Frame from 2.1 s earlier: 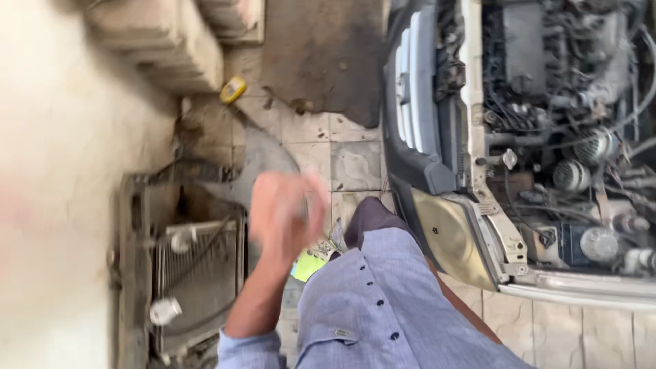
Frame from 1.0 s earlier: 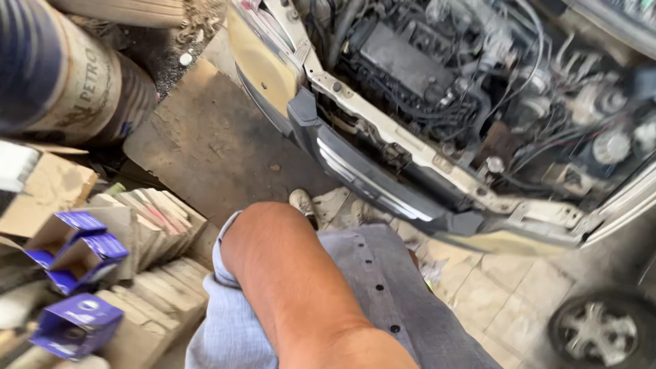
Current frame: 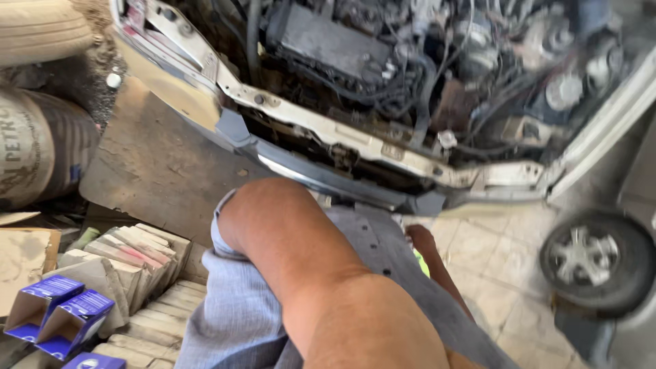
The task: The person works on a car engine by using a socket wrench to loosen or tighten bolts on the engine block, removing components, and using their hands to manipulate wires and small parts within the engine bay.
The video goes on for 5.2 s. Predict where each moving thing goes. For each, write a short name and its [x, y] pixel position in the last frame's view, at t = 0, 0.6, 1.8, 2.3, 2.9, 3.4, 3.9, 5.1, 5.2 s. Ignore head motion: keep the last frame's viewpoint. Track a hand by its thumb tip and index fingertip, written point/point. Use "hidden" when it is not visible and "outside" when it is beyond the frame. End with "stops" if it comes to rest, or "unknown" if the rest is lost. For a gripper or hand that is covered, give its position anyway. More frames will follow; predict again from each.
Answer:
ratchet wrench with extension bar: hidden hidden hidden hidden outside [436, 70] [407, 130] [359, 97] [359, 93]
left hand: [399, 243]/[402, 243] [350, 90]/[349, 79] [341, 108]/[333, 107] [336, 107]/[328, 107] [334, 106]/[327, 109] [334, 109]/[329, 112] [332, 113]/[327, 114] [341, 104]/[332, 95] [350, 91]/[334, 88]

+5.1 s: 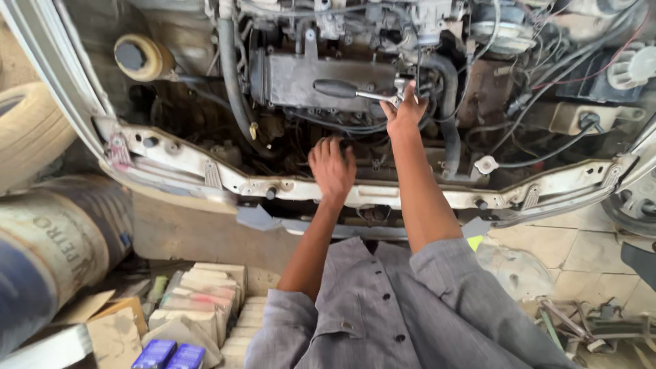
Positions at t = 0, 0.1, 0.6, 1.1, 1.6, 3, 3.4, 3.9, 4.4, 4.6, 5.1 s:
ratchet wrench with extension bar: [364, 94] [363, 87] [377, 68] [369, 86] [364, 97] [370, 93] [370, 96] stops
left hand: [347, 143]/[333, 132] [354, 115]/[332, 110] [385, 68]/[378, 66] [372, 64]/[352, 51] [366, 104]/[348, 95] [358, 76]/[349, 91] [355, 77]/[349, 92] [355, 78]/[349, 93] [353, 78]/[348, 95] [360, 82]/[339, 100] [349, 75]/[326, 95]
right hand: [413, 80]/[419, 92] [415, 79]/[416, 92] [411, 82]/[414, 85] [400, 75]/[400, 85] [396, 81]/[399, 89] [397, 80]/[403, 92] [396, 84]/[403, 95] [395, 86]/[402, 97] [425, 91]/[407, 96] [421, 94]/[410, 97] [423, 90]/[411, 93]

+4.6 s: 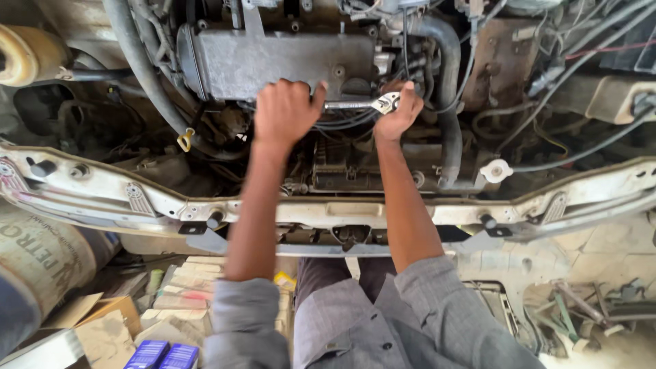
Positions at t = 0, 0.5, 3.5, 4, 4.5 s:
ratchet wrench with extension bar: [333, 104] [331, 99] [337, 52] [335, 60] [333, 67]
left hand: [318, 81]/[294, 107] [303, 72]/[277, 101] unknown
right hand: [408, 85]/[395, 88] [410, 80]/[395, 84] [367, 69]/[374, 68] unknown

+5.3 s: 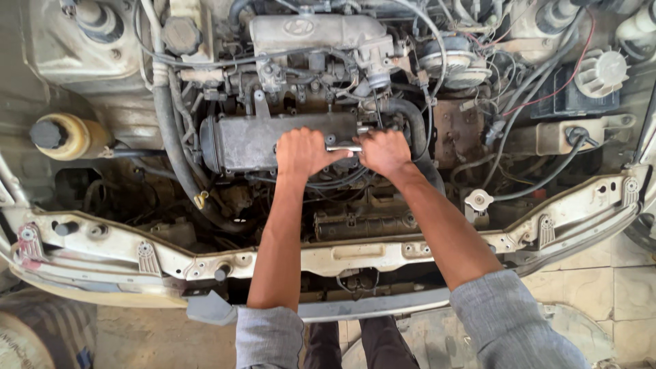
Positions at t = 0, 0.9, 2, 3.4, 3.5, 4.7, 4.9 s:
ratchet wrench with extension bar: [336, 149] [331, 150] [324, 151] [323, 151] [326, 153] [316, 152] [316, 149]
left hand: [350, 156]/[312, 149] [346, 158]/[310, 156] [320, 159]/[307, 146] [323, 159]/[296, 165] [322, 155]/[295, 164] [291, 130]/[284, 149] [291, 130]/[284, 150]
right hand: [363, 153]/[358, 139] [360, 156]/[360, 148] [351, 150]/[359, 147] [377, 130]/[365, 144] [378, 129]/[365, 143] [372, 127]/[361, 139] [371, 126]/[361, 138]

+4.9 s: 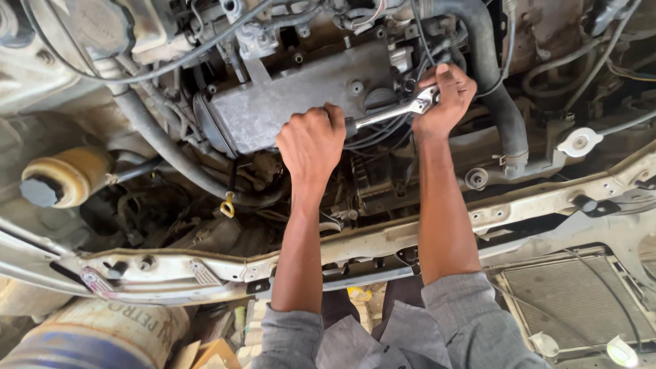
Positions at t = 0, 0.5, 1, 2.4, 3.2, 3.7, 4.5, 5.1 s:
ratchet wrench with extension bar: [364, 121] [359, 124] [333, 150] [350, 194] [302, 201] [310, 204] stops
chrome socket: hidden hidden hidden hidden [425, 63] [404, 129] [383, 150] [380, 165]
left hand: [325, 105]/[320, 134] [323, 105]/[320, 132] [328, 151]/[321, 143] [353, 229]/[335, 214] [312, 211]/[297, 204] [320, 211]/[305, 203] stops
right hand: [442, 66]/[425, 85] [436, 69]/[423, 86] [334, 58]/[338, 58] [325, 242]/[326, 218] [435, 67]/[436, 59] [410, 136]/[408, 111] [374, 157]/[391, 143] [372, 174]/[371, 156]

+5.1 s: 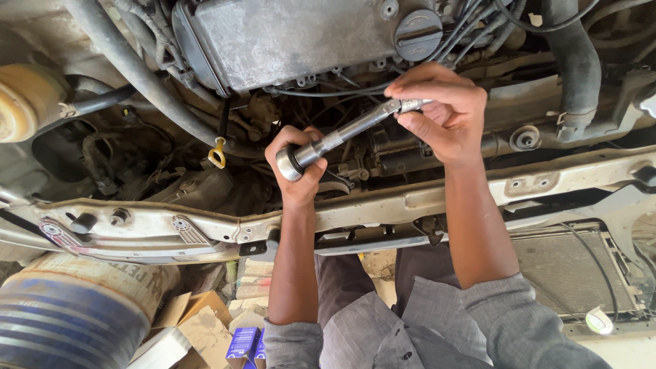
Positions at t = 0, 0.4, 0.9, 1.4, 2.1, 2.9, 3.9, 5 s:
ratchet wrench with extension bar: [313, 152] [315, 137] [305, 140] [308, 145] [311, 146] [325, 153] [353, 170] [348, 171]
chrome socket: [410, 105] [403, 103] [394, 121] [389, 130] [380, 125] [403, 125] [411, 132] [401, 144]
thin dark looped hose: [569, 22] [569, 22] [569, 22] [569, 22] [569, 22] [608, 0] outside outside
left hand: [323, 162]/[308, 152] [310, 141]/[305, 144] [289, 133]/[291, 130] [294, 136]/[295, 140] [299, 138]/[299, 146] [323, 143]/[316, 148] [348, 167]/[343, 170] [348, 163]/[341, 167]
right hand: [398, 117]/[400, 91] [391, 113]/[382, 102] [376, 136]/[374, 125] [358, 151]/[358, 135] [352, 145]/[359, 132] [499, 32]/[521, 14] outside outside

